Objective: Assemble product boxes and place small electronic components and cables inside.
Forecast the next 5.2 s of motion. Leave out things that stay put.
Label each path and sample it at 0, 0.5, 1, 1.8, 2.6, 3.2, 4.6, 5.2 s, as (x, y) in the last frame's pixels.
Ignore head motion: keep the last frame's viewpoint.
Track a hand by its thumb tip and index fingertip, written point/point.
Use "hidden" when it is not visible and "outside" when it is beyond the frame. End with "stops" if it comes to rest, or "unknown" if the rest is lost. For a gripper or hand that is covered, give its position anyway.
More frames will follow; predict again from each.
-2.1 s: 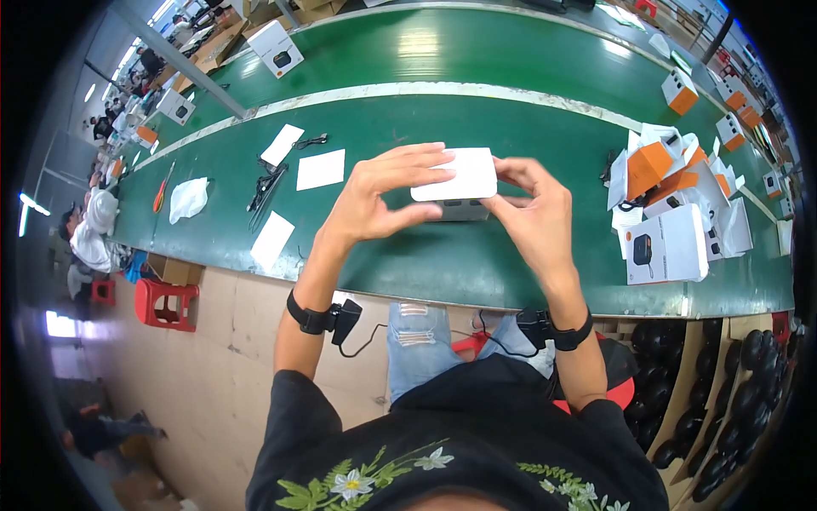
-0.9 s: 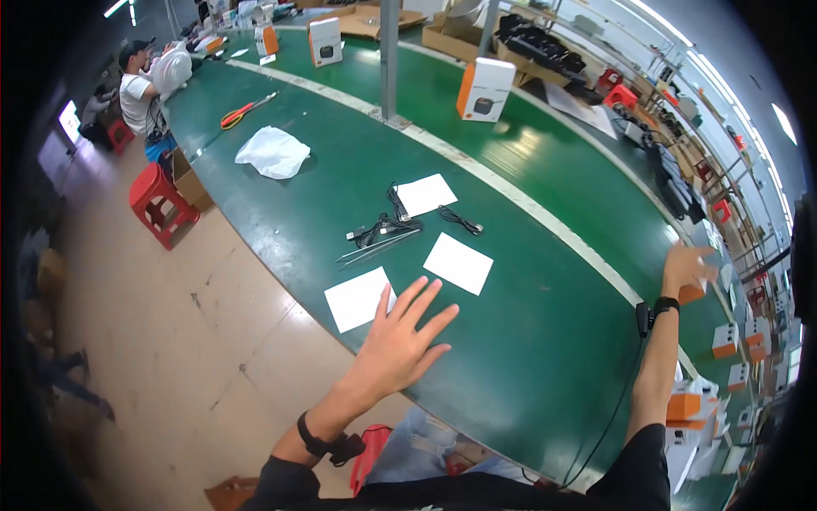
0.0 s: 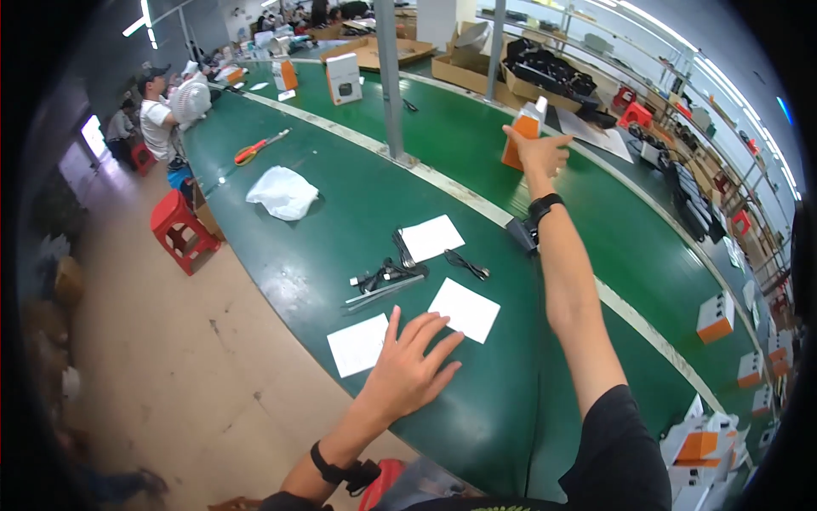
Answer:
white and orange product box: (525, 134) (573, 204) (585, 445) (606, 485) (606, 485) (596, 463) (589, 449) (592, 449)
white instruction leaflet: (463, 310) (463, 310) (464, 306) outside outside (625, 463) hidden hidden
coiled black cable: (466, 264) (466, 264) (466, 264) (466, 264) (466, 264) (466, 264) (466, 264) (479, 247)
left hand: (457, 366)/(463, 336) (463, 374)/(462, 347) (455, 333)/(443, 291) outside (568, 501)/(615, 478) (569, 477)/(588, 462) (561, 435)/(564, 424) (474, 255)/(481, 244)
right hand: (514, 132)/(573, 136) (570, 230)/(584, 221) (560, 473)/(595, 432) outside/(586, 497) outside (623, 478)/(635, 471) (605, 449)/(607, 443) (600, 444)/(601, 439)

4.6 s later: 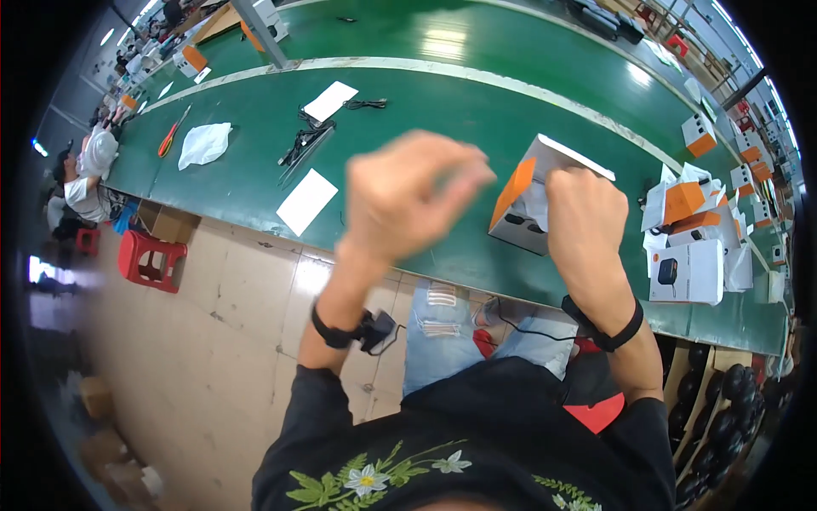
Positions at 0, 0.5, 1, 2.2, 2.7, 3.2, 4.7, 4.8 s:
white and orange product box: (536, 195) (537, 192) (566, 203) (539, 185) (546, 206) (554, 206) (608, 93) (616, 84)
coiled black cable: (366, 103) (368, 99) (523, 215) hidden hidden hidden hidden hidden
left hand: (480, 173)/(475, 161) (367, 107)/(369, 97) (522, 219)/(517, 187) (519, 173)/(519, 141) (512, 232)/(544, 192) (519, 221)/(545, 201) (394, 140)/(276, 62) (461, 186)/(337, 109)
right hand: (562, 202)/(560, 194) (552, 198)/(550, 192) (621, 251)/(628, 230) (543, 209)/(555, 194) (578, 232)/(588, 197) (567, 231)/(566, 214) (619, 96)/(640, 84) (624, 82)/(644, 74)

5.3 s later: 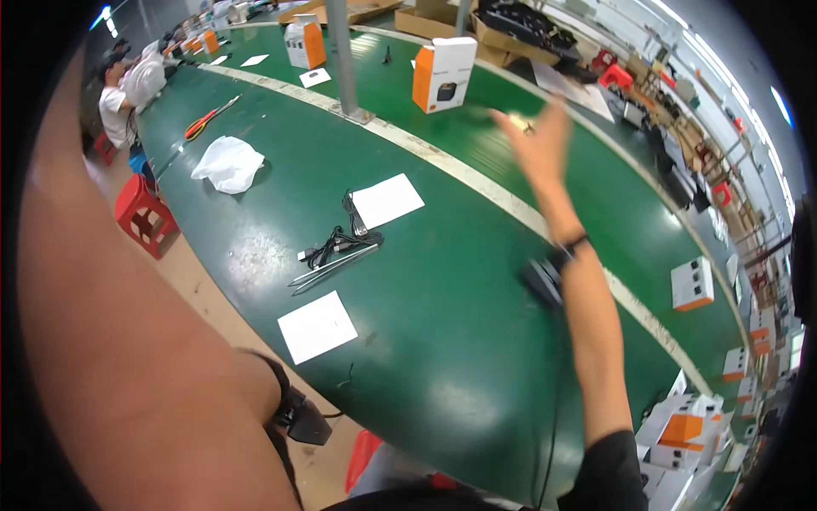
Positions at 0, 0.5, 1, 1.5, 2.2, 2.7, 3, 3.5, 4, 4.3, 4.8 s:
white and orange product box: (443, 74) (462, 93) (526, 394) (424, 390) (443, 389) (429, 365) (456, 359) (533, 432) (541, 468) (545, 464) (547, 431)
white instruction leaflet: hidden (441, 75) (441, 75) (460, 82) (524, 116) (498, 135) (579, 138) hidden outside outside outside
left hand: (372, 395)/(186, 312) (421, 409)/(408, 377) (506, 408)/(499, 300) (419, 417)/(403, 355) (432, 396)/(425, 349) (427, 394)/(400, 338) (449, 392)/(429, 326) (503, 444)/(516, 379) (534, 423)/(537, 364) (522, 426)/(510, 373) (521, 451)/(547, 431)
right hand: (499, 116)/(558, 91) (446, 109)/(504, 79) (546, 350)/(526, 285) (447, 90)/(468, 74) (536, 106)/(540, 101) (503, 135)/(508, 134) (570, 136)/(583, 121) (677, 438)/(690, 411) (591, 462)/(591, 472) (593, 461)/(594, 465) (594, 452)/(596, 451)

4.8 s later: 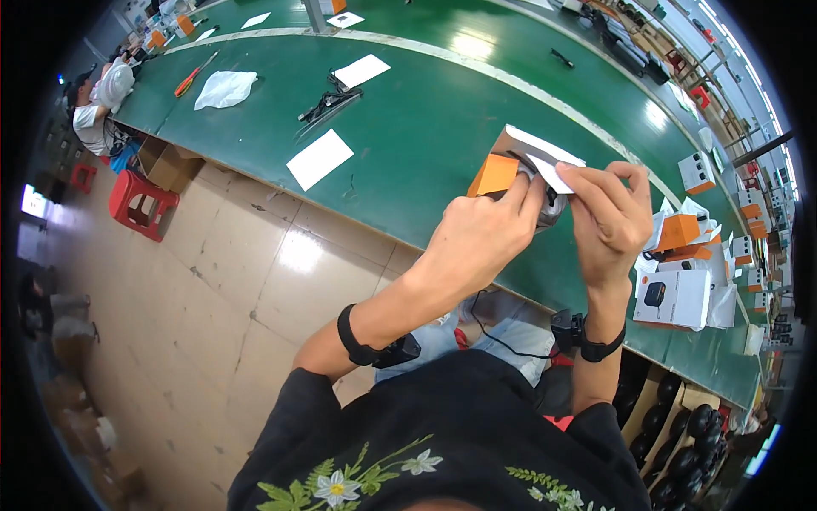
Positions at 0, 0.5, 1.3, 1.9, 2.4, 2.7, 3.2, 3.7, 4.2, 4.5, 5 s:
white instruction leaflet: (549, 171) (523, 132) hidden hidden hidden hidden hidden hidden hidden hidden hidden
coiled black cable: (562, 57) (562, 57) (562, 57) (562, 57) (562, 57) (562, 57) (587, 109) (607, 166) (567, 177) (542, 185) (542, 185)
left hand: (511, 221)/(524, 182) (502, 214)/(511, 199) (496, 211)/(513, 197) (489, 215)/(504, 202) (502, 209)/(510, 195) (504, 200)/(506, 196) (505, 199)/(479, 122) (515, 200)/(465, 118) (499, 194)/(505, 174) (514, 215)/(521, 194) (520, 185)/(495, 115)
right hand: (575, 192)/(567, 166) (546, 177)/(540, 164) (542, 183)/(541, 173) (540, 183)/(544, 177) (527, 187)/(534, 187) (627, 78)/(628, 81) (609, 96)/(618, 101) (634, 191)/(638, 179) (542, 202)/(534, 184) (552, 220)/(577, 191) (546, 217)/(555, 186)

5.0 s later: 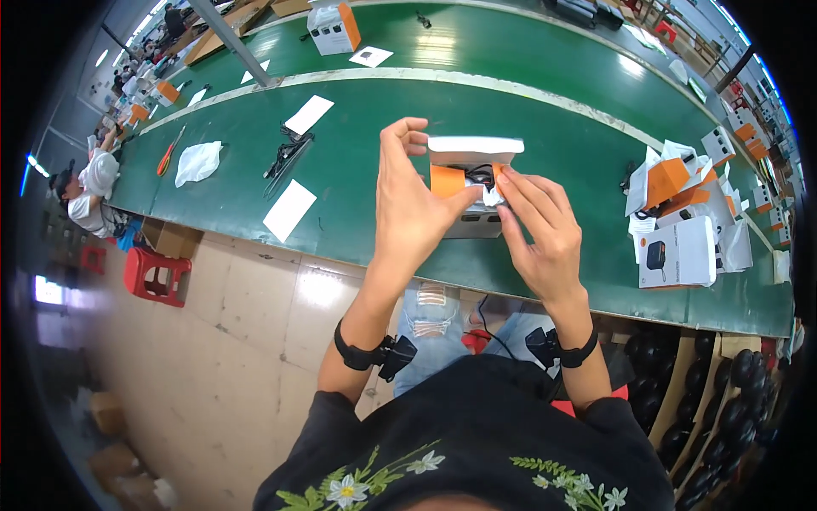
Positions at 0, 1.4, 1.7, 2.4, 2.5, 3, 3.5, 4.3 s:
white and orange product box: (470, 189) (481, 196) (481, 194) (500, 154) (521, 113) (650, 85) stops
white and orange product box: (333, 28) (333, 28) (333, 28) (333, 28) (333, 28) (333, 28) (330, 81) (315, 125)
white instruction leaflet: (370, 56) (370, 56) (370, 56) (370, 56) (370, 56) (370, 56) (370, 56) (492, 56)
left hand: (473, 186)/(425, 127) (464, 211)/(480, 186) (463, 210)/(484, 185) (487, 169)/(507, 136) (482, 149)/(497, 104) (397, 221)/(381, 172) (403, 202)/(341, 141) (426, 208)/(390, 144)
right hand: (507, 211)/(503, 179) (511, 209)/(514, 182) (513, 208)/(506, 186) (517, 172)/(516, 133) (539, 126)/(545, 93) (511, 29)/(545, 3) (397, 122)/(405, 81) (478, 71)/(498, 60)

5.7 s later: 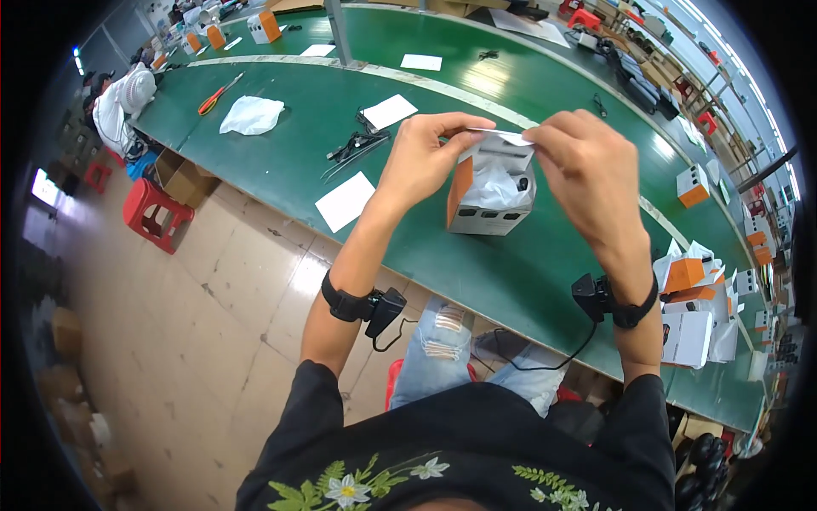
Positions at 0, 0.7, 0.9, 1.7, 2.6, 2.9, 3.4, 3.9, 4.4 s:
white and orange product box: (492, 188) (491, 177) (492, 170) (492, 178) (486, 176) (491, 177) (501, 187) (509, 179) (486, 186)
white instruction leaflet: (503, 135) (505, 148) (504, 147) (490, 169) hidden hidden hidden hidden hidden
coiled black cable: (600, 105) (600, 105) (600, 105) (600, 105) (600, 105) hidden hidden hidden (495, 159)
left hand: (477, 136)/(490, 128) (518, 230)/(524, 185) (498, 218)/(496, 167) (490, 215)/(498, 190) (475, 217)/(481, 200) (476, 199)/(486, 172) (466, 211)/(481, 193) (473, 178)/(491, 130) (449, 172)/(440, 151)
right hand: (544, 152)/(536, 147) (548, 161)/(544, 156) (540, 158)/(540, 158) (517, 176)/(515, 171) (487, 188)/(488, 182) (613, 88)/(607, 93) (641, 130)/(646, 142) (667, 152)/(670, 152) (536, 183)/(522, 164)

